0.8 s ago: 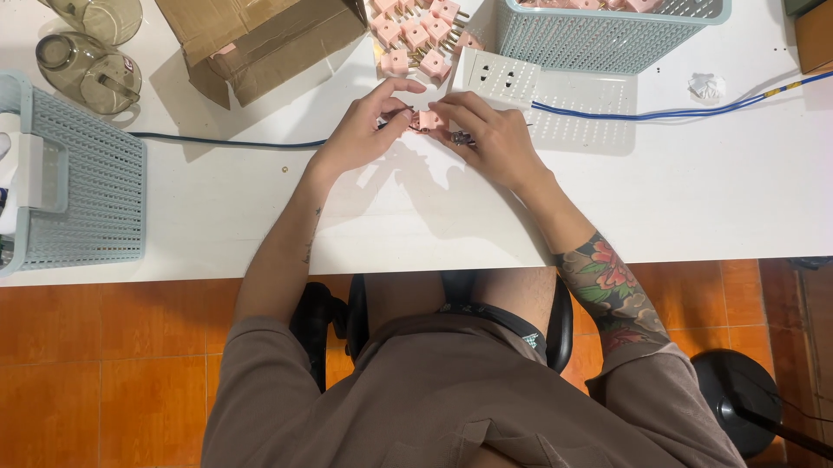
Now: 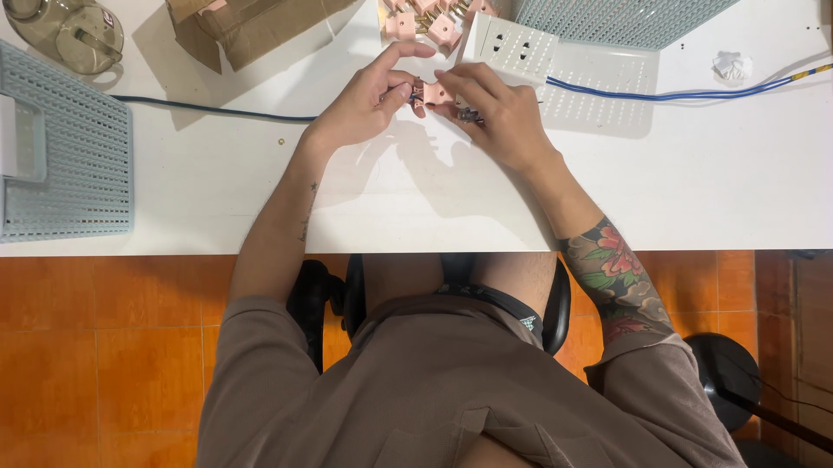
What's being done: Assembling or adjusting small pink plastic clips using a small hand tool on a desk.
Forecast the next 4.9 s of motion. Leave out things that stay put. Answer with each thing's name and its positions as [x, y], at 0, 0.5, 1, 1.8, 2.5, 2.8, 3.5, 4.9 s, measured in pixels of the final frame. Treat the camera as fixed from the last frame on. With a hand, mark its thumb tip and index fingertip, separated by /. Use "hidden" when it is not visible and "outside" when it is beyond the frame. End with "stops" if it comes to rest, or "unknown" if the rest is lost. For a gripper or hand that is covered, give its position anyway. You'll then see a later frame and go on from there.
pink plastic plug: [433, 94] [425, 102] [433, 91] [401, 39] [413, 72] [416, 79] [421, 81] [396, 32]
small screwdriver: [471, 116] [463, 122] [473, 108] [431, 104] [453, 87] [449, 88] [464, 79] [437, 85]
dark blue power cable: [219, 110] [221, 112] [227, 114] [223, 110] [219, 106] [222, 106] [214, 98] [199, 104]
left hand: [405, 86]/[433, 57] [405, 93]/[433, 52] [427, 97]/[432, 55] [393, 43]/[395, 19] [413, 74]/[417, 56] [420, 79]/[426, 62] [433, 88]/[439, 61] [387, 41]/[391, 24]
right hand: [437, 104]/[439, 80] [431, 108]/[430, 88] [438, 102]/[443, 71] [413, 91]/[413, 86] [437, 81]/[436, 68] [429, 82]/[429, 77] [436, 67]/[446, 76] [425, 76]/[419, 67]

